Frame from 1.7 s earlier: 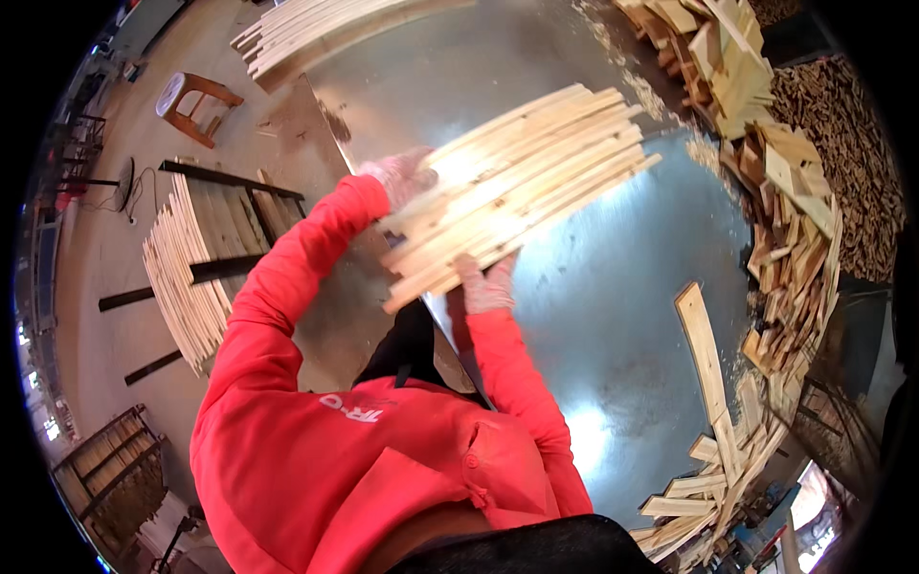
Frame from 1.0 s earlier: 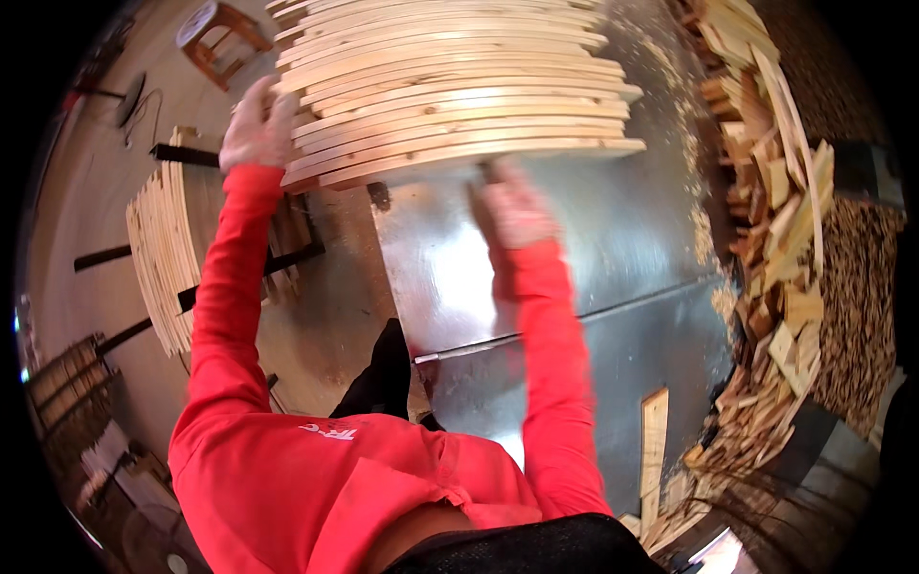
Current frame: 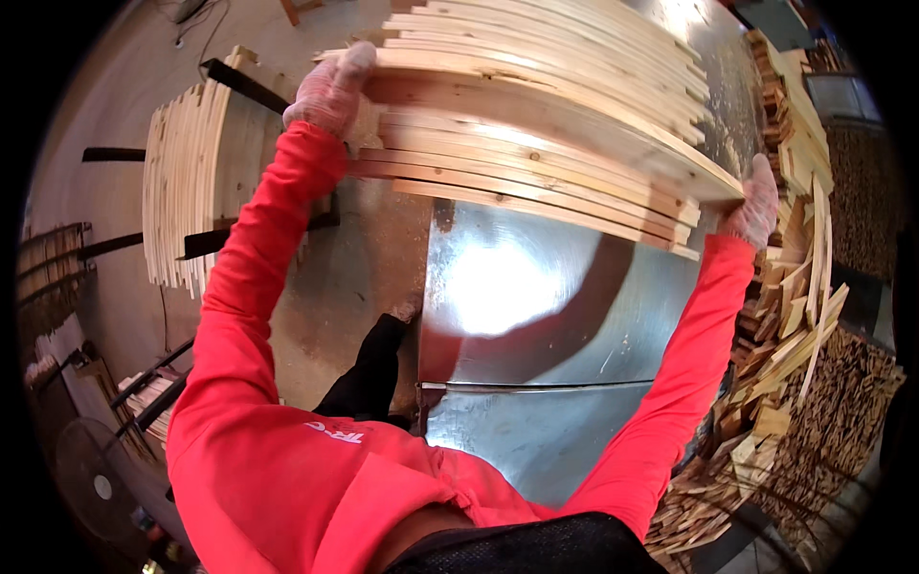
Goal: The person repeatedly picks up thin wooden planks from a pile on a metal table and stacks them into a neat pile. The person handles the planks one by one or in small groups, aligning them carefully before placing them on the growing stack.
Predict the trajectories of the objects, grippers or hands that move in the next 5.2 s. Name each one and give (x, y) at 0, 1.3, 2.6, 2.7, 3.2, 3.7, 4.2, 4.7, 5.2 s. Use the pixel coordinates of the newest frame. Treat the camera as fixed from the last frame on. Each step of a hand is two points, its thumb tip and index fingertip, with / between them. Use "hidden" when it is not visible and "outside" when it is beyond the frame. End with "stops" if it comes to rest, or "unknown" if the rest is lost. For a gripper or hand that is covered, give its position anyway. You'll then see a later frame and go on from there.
long pale wooden plank: (553, 108) (537, 551) (187, 171) (230, 171) hidden hidden hidden hidden hidden
knotty wooden plank: hidden hidden hidden hidden (525, 573) (540, 562) (537, 541) (534, 546) (543, 551)
pale wooden plank: (603, 505) (603, 505) (603, 505) (603, 505) (603, 505) (603, 505) (590, 515) (532, 514) (535, 540)
brownish wooden plank: hidden hidden hidden hidden (581, 565) (581, 565) (581, 565) (589, 559) (544, 540)
left hand: (365, 55)/(362, 61) (570, 502)/(585, 534) (187, 215)/(184, 210) (228, 198)/(230, 194) (328, 387)/(325, 358) (504, 550)/(502, 534) (504, 524)/(500, 510) (497, 532)/(498, 516) (512, 544)/(509, 518)
right hand: (758, 171)/(752, 161) (450, 567)/(468, 572) (321, 393)/(335, 373) (314, 399)/(327, 381) (501, 531)/(517, 540) (531, 534)/(543, 523) (542, 534)/(562, 524) (547, 556)/(559, 565) (506, 547)/(511, 530)

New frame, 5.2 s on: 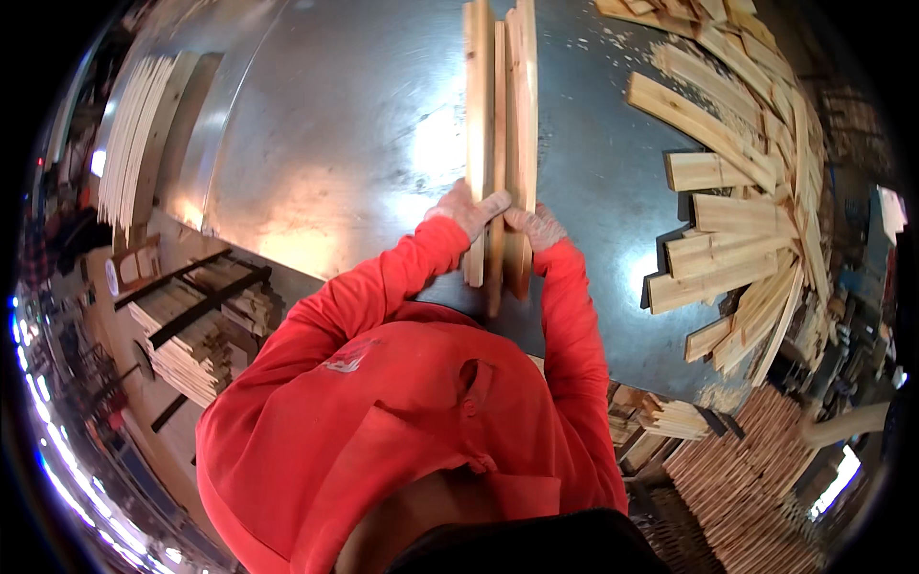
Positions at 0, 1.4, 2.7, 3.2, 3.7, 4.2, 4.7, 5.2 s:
knotty wooden plank: (477, 143) (437, 149) (370, 136) (345, 123) (385, 162) stops
pale wooden plank: (498, 158) (434, 153) (378, 145) (348, 131) (397, 169) stops
brownish wooden plank: (523, 143) (479, 163) (399, 161) (377, 167) (491, 211) stops
pair of wooden planks: hidden hidden (630, 223) (673, 322) (641, 449) (657, 426) hidden hidden
knotty wooden plank: hidden (601, 130) (601, 130) (601, 130) (601, 130) (599, 130) (588, 176) (566, 182)
left hand: (504, 199)/(467, 190) (444, 259)/(400, 204) (348, 231)/(326, 199) (335, 207)/(319, 179) (546, 181)/(524, 135) (617, 162)/(589, 132) (567, 244)/(551, 224) (552, 255)/(539, 219)
right hand: (507, 211)/(507, 196) (578, 204)/(577, 177) (583, 290)/(585, 264) (603, 362)/(614, 339) (626, 441)/(624, 445) (644, 432)/(643, 433) (729, 383)/(743, 375) (649, 234)/(650, 230)

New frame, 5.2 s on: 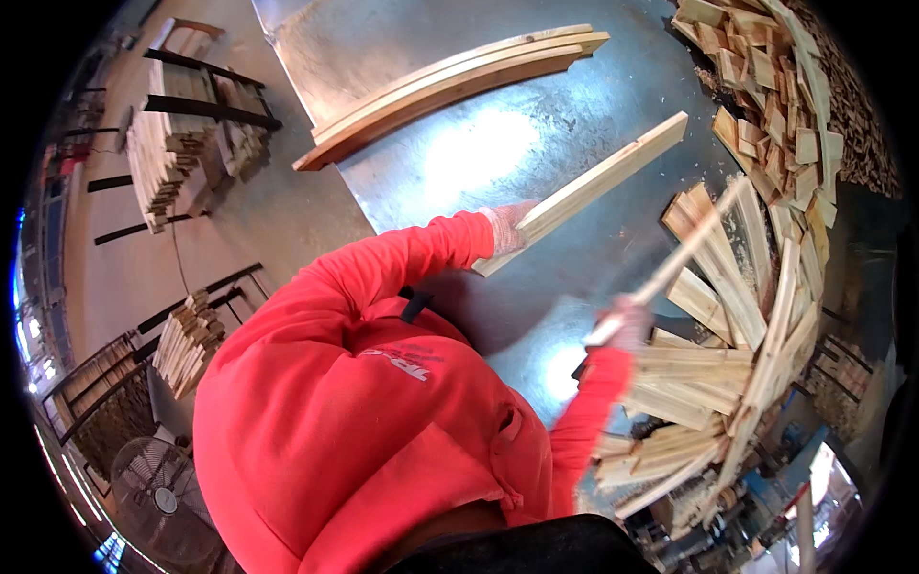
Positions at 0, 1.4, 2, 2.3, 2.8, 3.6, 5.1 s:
brownish wooden plank: (445, 95) (445, 95) (445, 95) (445, 95) (451, 113) (606, 401) (508, 522)
knotty wooden plank: (589, 189) (548, 159) (542, 191) (536, 193) (538, 193) (567, 189) hidden
pale wooden plank: (672, 261) (555, 171) (550, 205) (537, 211) (540, 213) (569, 210) hidden
pinkish wooden plank: hidden (750, 256) (555, 220) (534, 230) (536, 234) (569, 240) hidden
left hand: (530, 240)/(540, 206) (486, 205)/(479, 173) (506, 260)/(499, 195) (462, 169)/(453, 111) (447, 146)/(469, 119) (548, 288)/(577, 217) (563, 190)/(587, 142)
right hand: (626, 292)/(627, 294) (764, 247)/(746, 207) (584, 171)/(611, 196) (541, 174)/(615, 200) (547, 183)/(625, 199) (543, 480)/(568, 480) (492, 498)/(491, 496)

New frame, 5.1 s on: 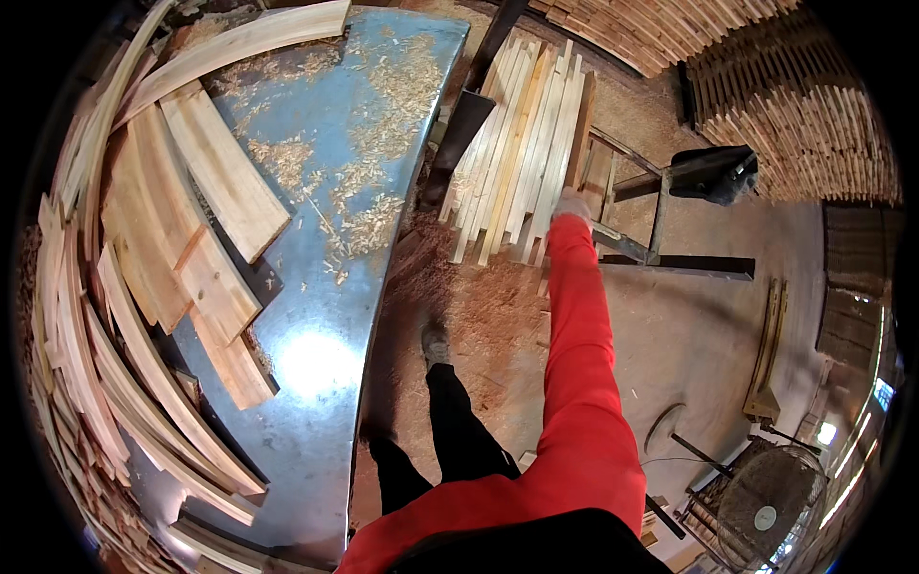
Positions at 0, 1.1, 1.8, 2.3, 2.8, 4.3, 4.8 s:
small bunch of wooden planks: hidden hidden (182, 523) (238, 522) (226, 540) (247, 559) outside
wide tan wooden plank: hidden hidden hidden hidden hidden (219, 520) (234, 532)
left hand: (237, 527)/(217, 536) outside (209, 554)/(199, 509) (240, 524)/(242, 517) (234, 536)/(233, 522) (260, 567)/outside outside
right hand: (560, 199)/(561, 194) outside (175, 551)/(174, 517) (165, 513)/(138, 489) (251, 543)/(211, 526) (239, 538)/(243, 521) (253, 541)/(266, 537)

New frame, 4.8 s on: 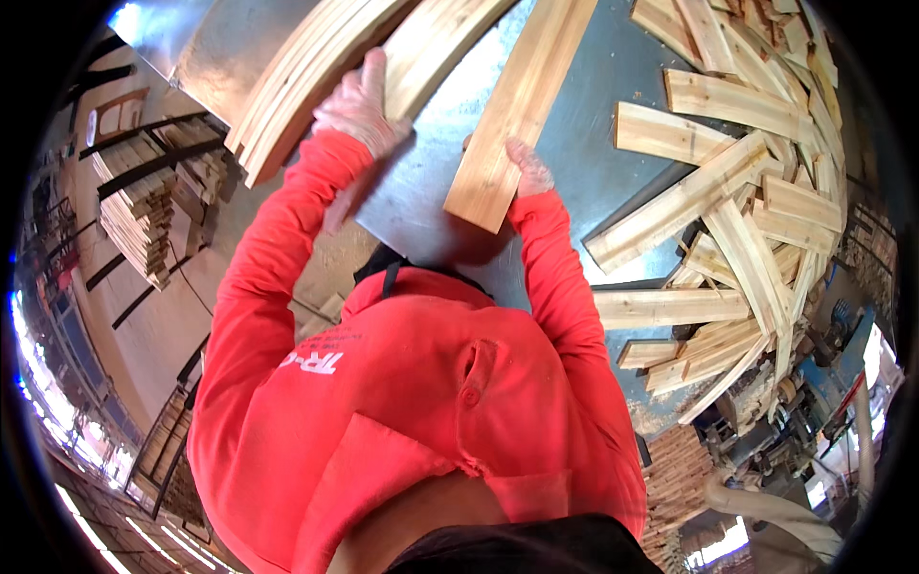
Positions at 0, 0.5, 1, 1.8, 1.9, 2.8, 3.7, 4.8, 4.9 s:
small bunch of wooden planks: (409, 86) (384, 49) stops
wide tan wooden plank: (524, 103) (503, 58) hidden hidden hidden hidden hidden hidden hidden
pale wooden plank: hidden (560, 121) (581, 159) (575, 186) (575, 186) (575, 186) (575, 186) hidden hidden
reddish wooden plank: (707, 32) (707, 32) (707, 32) outside outside (572, 90) (561, 115) (492, 95) (501, 97)
pale wooden plank: hidden hidden hidden (796, 87) (796, 87) (764, 116) (563, 168) (515, 99) (521, 100)
thin wooden plank: hidden hidden hidden hidden hidden hidden (651, 302) (537, 143) (547, 75)
left hand: (400, 120)/(368, 58) (442, 171)/(451, 143) unknown
right hand: (508, 143)/(483, 139) (563, 68)/(591, 50) (590, 141)/(604, 131) outside (611, 31)/(654, 24) (706, 113)/(755, 134) (633, 280)/(663, 323) (573, 84)/(588, 104) (559, 69)/(575, 88)

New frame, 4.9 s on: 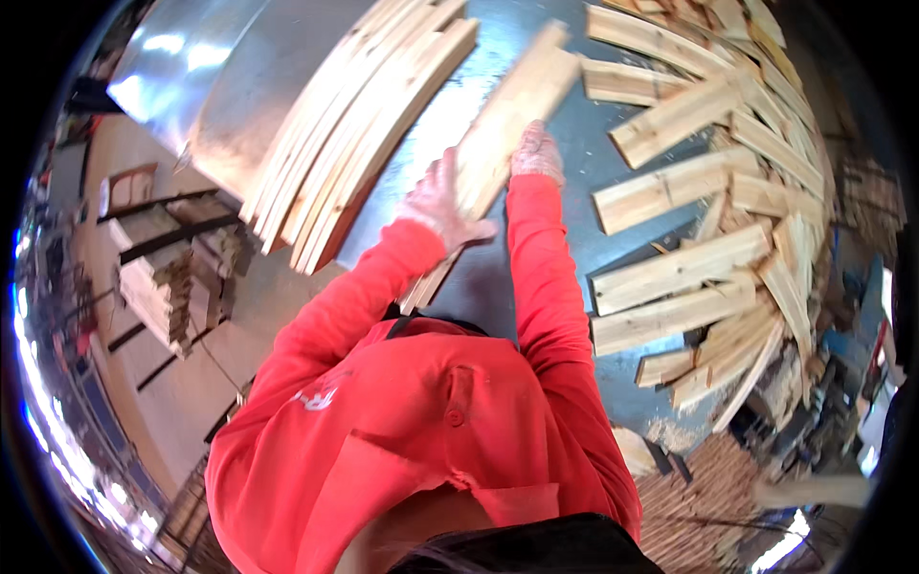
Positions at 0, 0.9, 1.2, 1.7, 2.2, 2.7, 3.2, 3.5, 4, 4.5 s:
reddish wooden plank: (481, 158) (416, 129) (407, 131) (407, 131) (407, 131) (407, 131) hidden hidden hidden hidden
pale wooden plank: (495, 158) (439, 139) (424, 141) (424, 141) (424, 141) (424, 141) hidden hidden hidden hidden
thin wooden plank: (520, 129) (533, 163) hidden hidden hidden hidden hidden hidden hidden hidden
long wooden planks: hidden (729, 211) (729, 211) (697, 186) (627, 196) (543, 175) (431, 153) stops
wide yellowish wooden plank: hidden hidden hidden (795, 209) (795, 209) (720, 145) (653, 162) (595, 10) hidden hidden
thin wooden plank: hidden hidden hidden hidden hidden hidden hidden (695, 185) (692, 182) (648, 205)
left hand: (481, 215)/(435, 150) (404, 201)/(376, 151) (388, 208)/(382, 156) (357, 199)/(368, 154) (583, 237)/(577, 229) (531, 214)/(519, 196) (548, 233)/(531, 198) (513, 124)/(505, 126) outside (645, 278)/(635, 233)
right hand: (528, 121)/(547, 136) (459, 251)/(494, 219) (656, 228)/(692, 245) (696, 224)/(720, 173) (680, 145)/(645, 146) (702, 221)/(740, 203) (650, 198)/(647, 178) (663, 172)/(693, 136) (674, 190)/(705, 162) (682, 192)/(656, 171)

